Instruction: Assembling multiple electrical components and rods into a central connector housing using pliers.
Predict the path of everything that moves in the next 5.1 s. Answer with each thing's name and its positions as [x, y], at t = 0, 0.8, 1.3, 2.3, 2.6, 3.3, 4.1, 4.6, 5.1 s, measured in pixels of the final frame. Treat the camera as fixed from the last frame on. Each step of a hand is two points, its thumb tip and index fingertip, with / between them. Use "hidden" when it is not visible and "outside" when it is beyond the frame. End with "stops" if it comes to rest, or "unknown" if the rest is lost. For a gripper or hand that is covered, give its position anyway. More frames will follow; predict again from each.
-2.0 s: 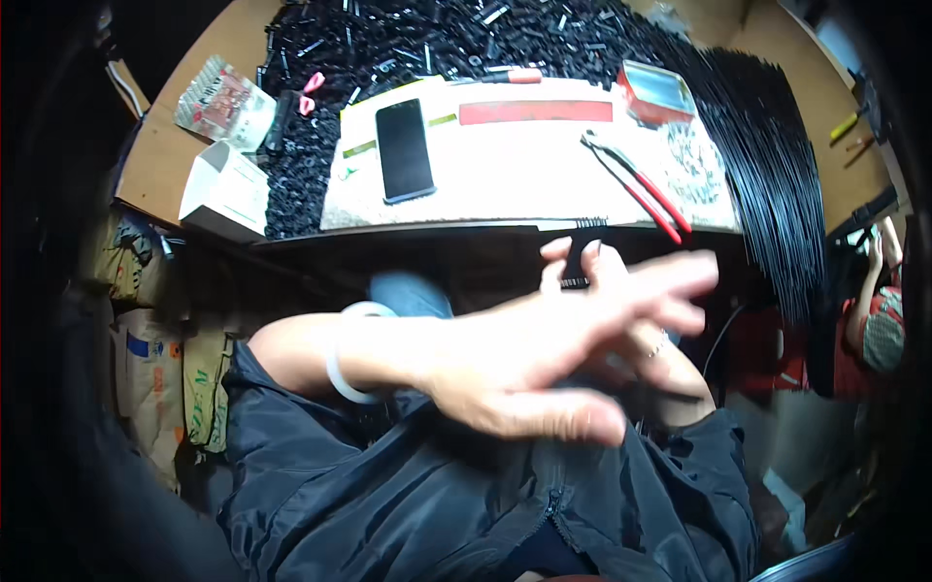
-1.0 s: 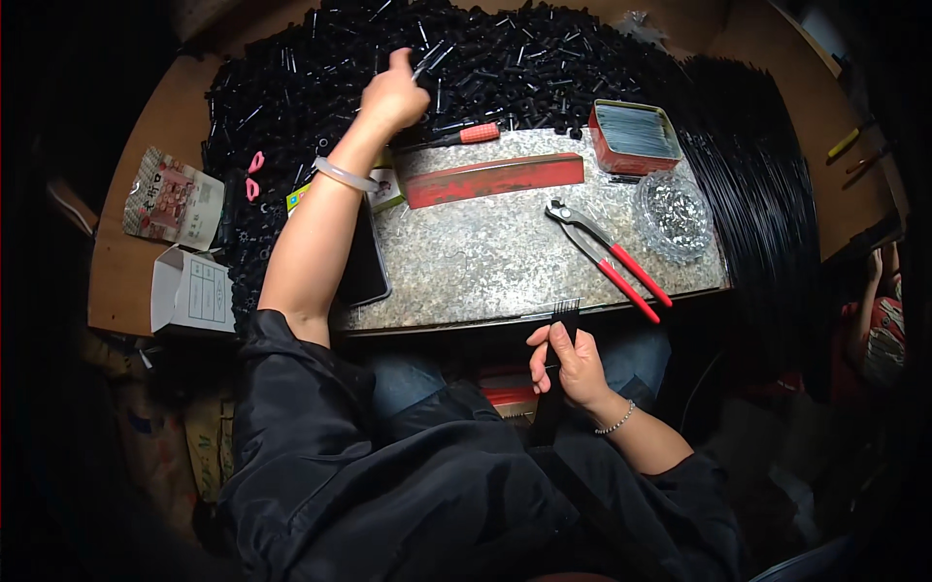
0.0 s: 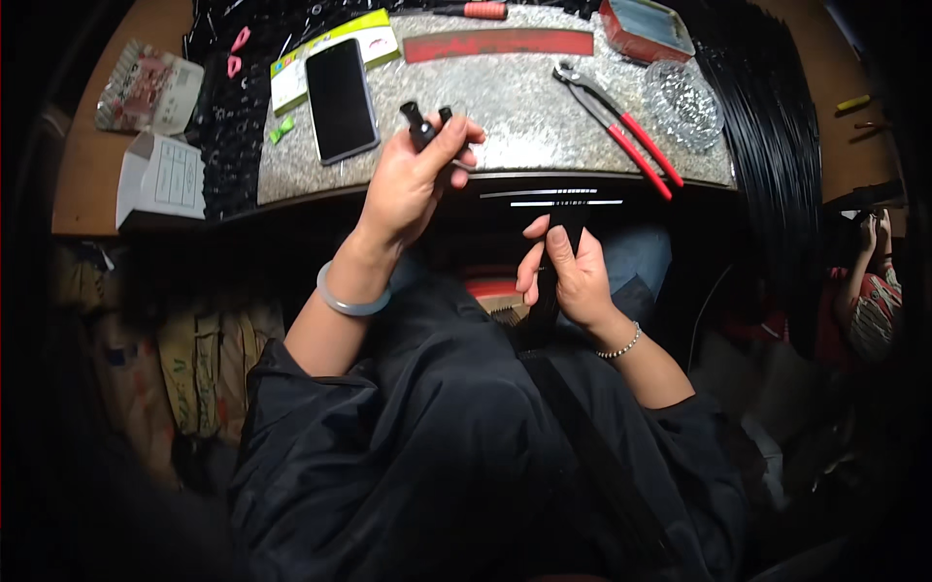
bundle of thin black rods threaded with wire: [533, 338] [520, 359] [521, 358] [522, 353] [523, 354] [525, 355] [529, 353] stops
large black stepped plastic connector sleeve: [419, 128] [428, 196] [428, 192] [436, 204] [427, 218] [442, 220] [450, 200] [448, 128] [520, 153]
small black cylindrical plastic connector: [447, 119] [462, 200] [485, 188] [501, 193] [500, 191] [506, 196] [511, 191] [514, 186] [522, 200]
left hand: [458, 112]/[478, 127] [448, 190]/[487, 188] [470, 184]/[493, 160] [480, 194]/[509, 185] [456, 204]/[496, 180] [502, 224]/[510, 190] [501, 214]/[508, 207] [467, 131]/[489, 120] [515, 145]/[533, 139]
right hand: [557, 225]/[529, 233] [519, 249]/[507, 249] [519, 246]/[496, 243] [518, 241]/[492, 239] [515, 245]/[491, 234] [530, 238]/[499, 246] [545, 223]/[494, 258] [541, 219]/[509, 280] [546, 220]/[510, 276]

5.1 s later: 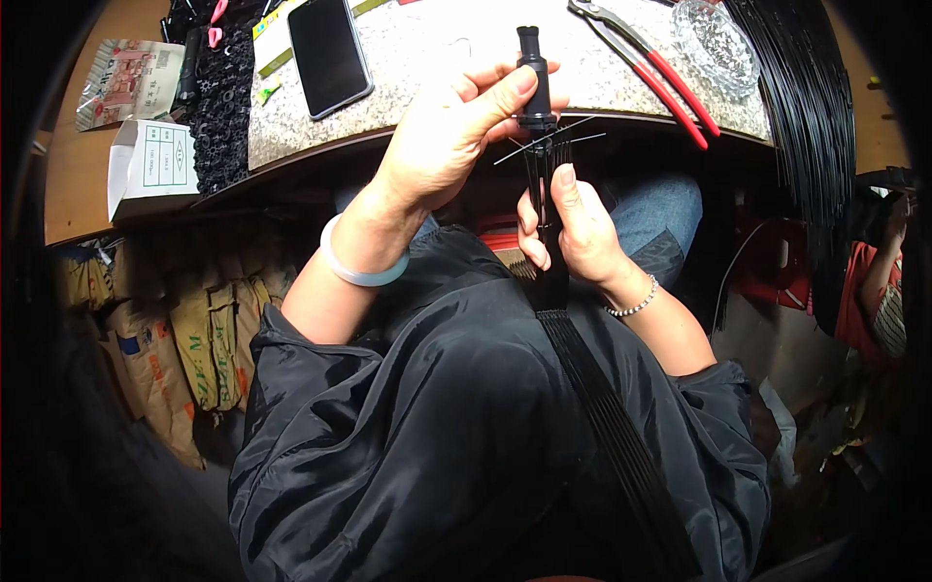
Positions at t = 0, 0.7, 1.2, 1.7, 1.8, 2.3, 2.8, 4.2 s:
bundle of thin black rods threaded with wire: [553, 311] [554, 310] [555, 309] [548, 311] [547, 313] [582, 352] [555, 138] [497, 130]
large black stepped plastic connector sleeve: [534, 84] [529, 85] [531, 89] [540, 98] [546, 99] [603, 192] outside [521, 22]
left hand: [527, 73]/[549, 70] [535, 99]/[554, 101] [543, 115]/[549, 113] [549, 175]/[548, 103] [551, 177]/[553, 116] [565, 242]/[588, 215] [466, 34]/[553, 52] [525, 84]/[520, 51]
right hand: [567, 162]/[528, 227] [565, 161]/[527, 224] [568, 166]/[507, 184] [580, 165]/[536, 228] [583, 165]/[541, 232] [602, 236]/[547, 268] [530, 124]/[508, 147] [536, 105]/[515, 104]

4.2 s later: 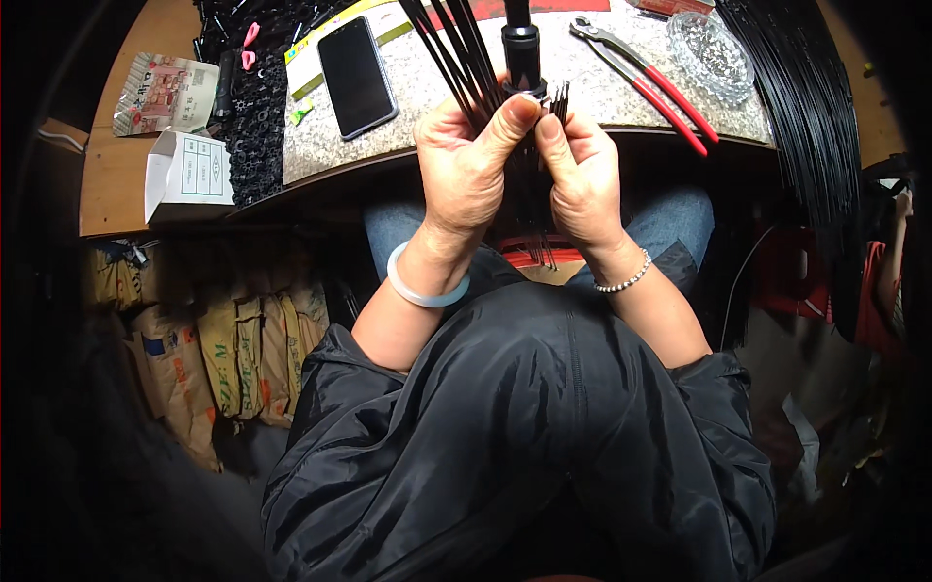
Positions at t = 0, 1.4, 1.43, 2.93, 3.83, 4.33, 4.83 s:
large black stepped plastic connector sleeve: [521, 51] [516, 51] [516, 51] [521, 54] [503, 52] [501, 54] [497, 60]
left hand: [527, 104]/[523, 76] [519, 102]/[515, 76] [519, 102]/[515, 76] [522, 105]/[512, 71] [514, 102]/[494, 70] [524, 102]/[503, 66] [508, 111]/[505, 74]
right hand: [540, 122]/[523, 123] [525, 124]/[524, 106] [523, 125]/[529, 104] [534, 120]/[552, 107] [534, 136]/[533, 124] [536, 130]/[535, 115] [529, 119]/[529, 110]

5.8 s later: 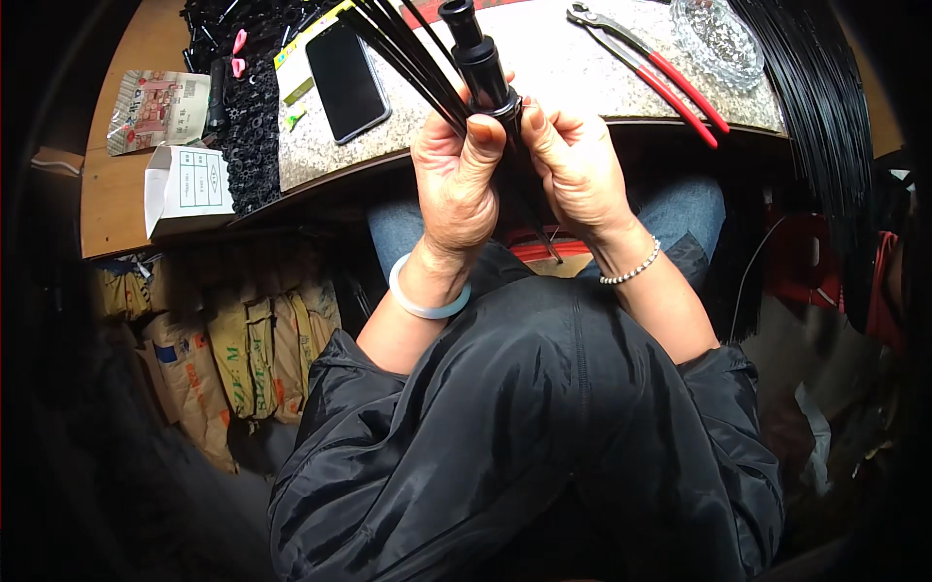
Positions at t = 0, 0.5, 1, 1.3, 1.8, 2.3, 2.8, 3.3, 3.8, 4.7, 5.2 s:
bundle of thin black rods threaded with wire: [499, 148] [469, 129] [450, 134] [457, 142] [446, 140] [405, 124] [394, 139] [381, 144] [396, 132] [411, 125] [420, 152]
large black stepped plastic connector sleeve: [481, 68] [427, 33] [405, 60] [430, 68] [396, 68] [339, 69] [326, 92] [308, 92] [341, 74] [370, 53] [390, 72]
red-handled pliers: [648, 68] [648, 68] [648, 68] [648, 68] [648, 68] [648, 68] [648, 68] [628, 54] [664, 62] [605, 131] [599, 183]
left hand: [482, 131]/[481, 72] [366, 89]/[465, 19] [512, 83]/[527, 66] [515, 95]/[523, 67] [501, 76]/[517, 50] [455, 62]/[492, 37] [433, 72]/[476, 70] [413, 78]/[457, 56] [429, 74]/[452, 48] [458, 87]/[465, 75] [467, 100]/[478, 67]
right hand: [526, 104]/[523, 141] [467, 199]/[485, 187] [494, 233]/[552, 54] [473, 151]/[509, 79] [499, 141]/[505, 122] [504, 182]/[502, 159] [495, 195]/[475, 181] [640, 95]/[649, 87] [666, 136]/[672, 112] [651, 189]/[683, 163] [628, 254]/[607, 169]

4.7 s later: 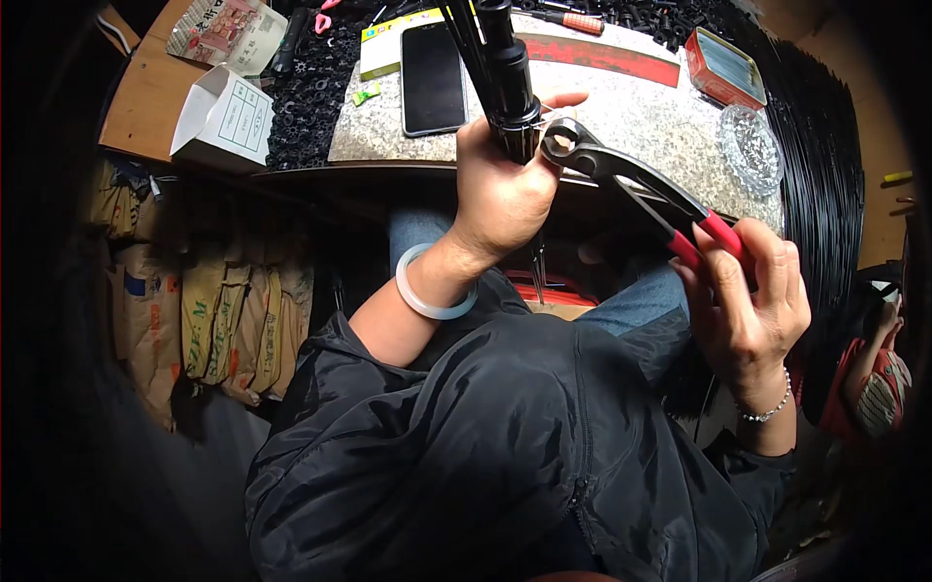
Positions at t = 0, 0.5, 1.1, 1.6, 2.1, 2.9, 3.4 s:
bundle of thin black rods threaded with wire: [517, 145] [524, 172] [529, 172] [531, 171] [506, 139] [567, 182] [569, 183]
large black stepped plastic connector sleeve: [507, 70] [525, 95] [529, 97] [533, 98] [492, 64] [590, 112] [587, 110]
red-handled pliers: [652, 204] [631, 243] [623, 254] [643, 235] [678, 201] [684, 126] [681, 124]
left hand: [569, 131]/[577, 124] [582, 146]/[596, 123] [598, 174]/[601, 127] [579, 158]/[600, 133] [575, 128]/[584, 97] [613, 199]/[639, 139] [618, 195]/[646, 160]
right hand: [689, 258]/[721, 244] [651, 306]/[659, 235] [631, 356]/[627, 273] [672, 292]/[652, 258] [683, 265]/[692, 240] [595, 197]/[609, 172] [594, 193]/[607, 172]

